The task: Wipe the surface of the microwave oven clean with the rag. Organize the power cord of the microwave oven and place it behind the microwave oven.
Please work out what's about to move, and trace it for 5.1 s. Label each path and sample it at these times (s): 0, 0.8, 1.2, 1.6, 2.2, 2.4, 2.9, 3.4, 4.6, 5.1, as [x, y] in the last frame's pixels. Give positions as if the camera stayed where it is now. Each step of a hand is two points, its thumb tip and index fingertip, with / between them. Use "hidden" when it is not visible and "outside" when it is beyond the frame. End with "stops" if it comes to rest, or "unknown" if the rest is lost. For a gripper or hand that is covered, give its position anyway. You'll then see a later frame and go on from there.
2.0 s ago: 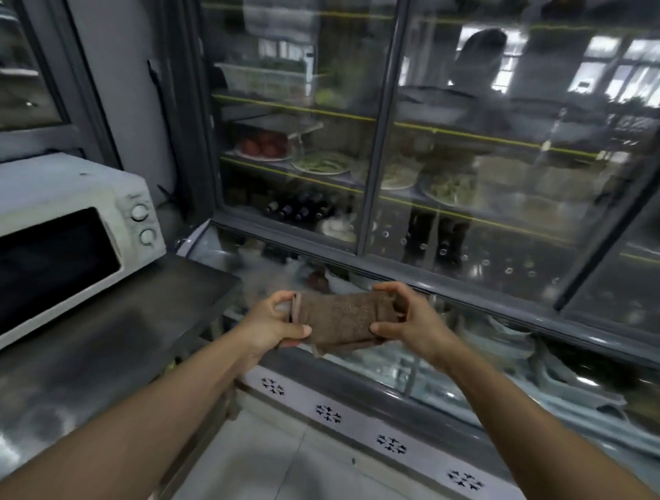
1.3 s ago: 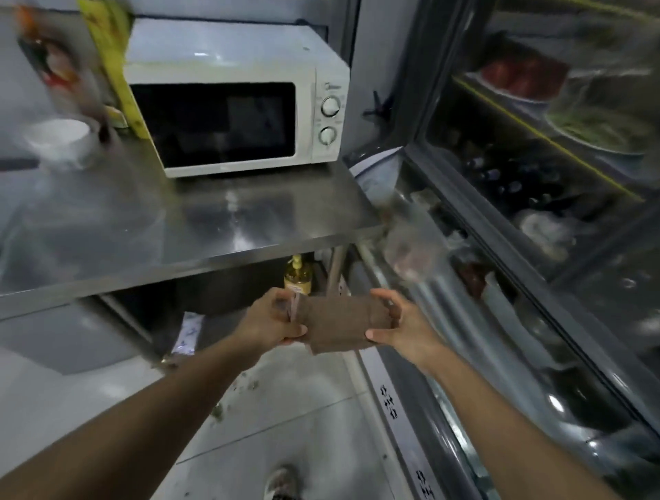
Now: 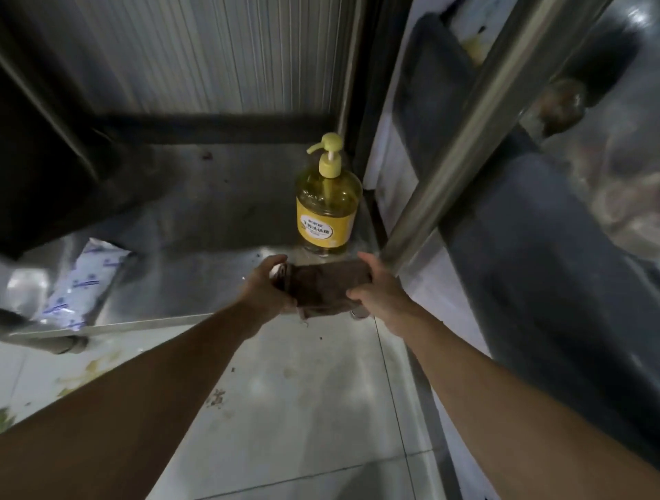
folded brown rag: [325, 286] [314, 283] [329, 272] [329, 272] [329, 272] [329, 272] hidden hidden hidden hidden
left hand: [292, 310]/[289, 261] [285, 304]/[271, 268] [297, 337]/[262, 238] unknown
right hand: [349, 293]/[352, 253] [337, 303]/[346, 261] [391, 306]/[413, 233] unknown

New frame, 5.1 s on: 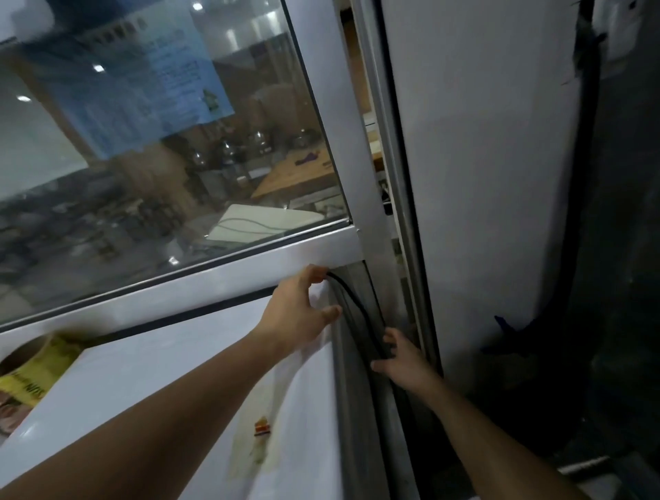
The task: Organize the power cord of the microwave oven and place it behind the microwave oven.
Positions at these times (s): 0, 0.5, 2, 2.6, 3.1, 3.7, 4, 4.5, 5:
black microwave power cord: [371, 330] [373, 334] [448, 264] [488, 191] [580, 173] outside outside hidden outside
left hand: [339, 305]/[329, 266] [338, 311]/[328, 271] [377, 239]/[375, 242] [368, 184]/[367, 170] [380, 81]/[384, 96] [379, 119]/[382, 96] [475, 264]/[434, 171] outside [402, 205]/[379, 187]
right hand: [367, 363]/[384, 328] [371, 383]/[378, 346] [432, 303]/[430, 259] [483, 215]/[482, 240] [527, 265]/[509, 240] outside unknown

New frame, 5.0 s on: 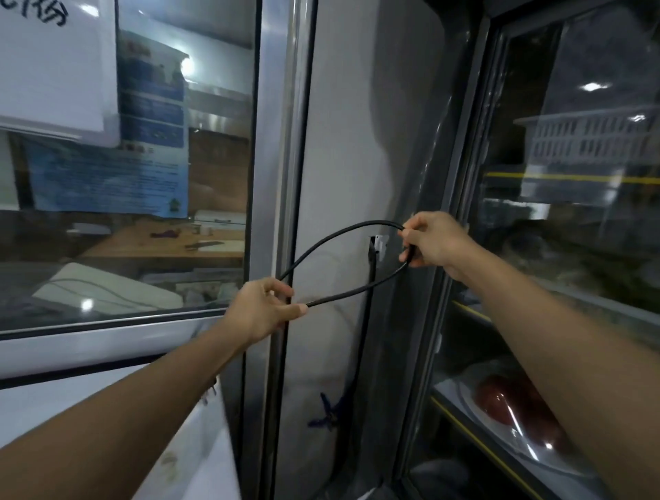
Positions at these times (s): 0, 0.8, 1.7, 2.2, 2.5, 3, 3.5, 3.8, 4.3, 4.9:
black microwave power cord: [402, 229] [395, 269] [336, 345] [344, 315] [314, 338] [263, 367] [259, 339] [258, 346] [240, 348] [232, 348]
left hand: [307, 307]/[294, 296] [280, 298]/[281, 292] [251, 314]/[252, 311] [251, 316]/[248, 315] [247, 321]/[244, 319] [193, 337]/[195, 337] [184, 332]/[191, 329] [188, 331]/[193, 326] [176, 338]/[187, 325] [177, 344]/[184, 332]
right hand: [404, 230]/[399, 235] [393, 282]/[391, 276] [335, 284]/[329, 286] [271, 324]/[279, 293] [254, 324]/[261, 315] [264, 326]/[259, 334] [260, 342]/[263, 351] [258, 348]/[264, 359] [236, 362]/[242, 370] [230, 372]/[230, 376]

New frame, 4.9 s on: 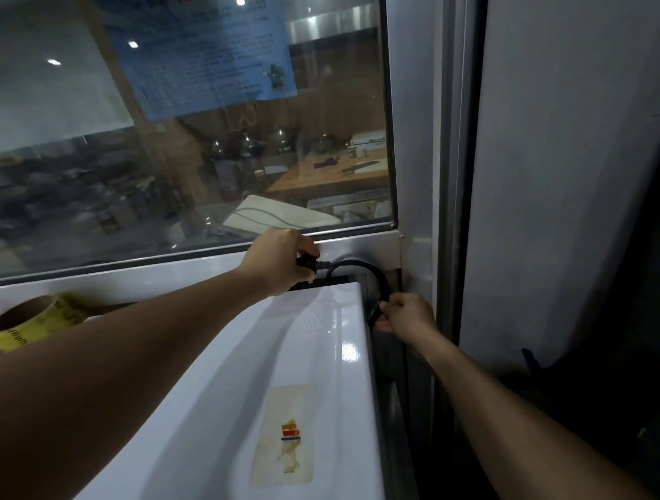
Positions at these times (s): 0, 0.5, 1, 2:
left hand: [311, 273]/[318, 257] [301, 279]/[306, 267] [301, 274]/[306, 258] [296, 280]/[300, 271]
right hand: [384, 308]/[383, 315] [378, 311]/[369, 311] [392, 313]/[382, 314] [398, 295]/[393, 303]

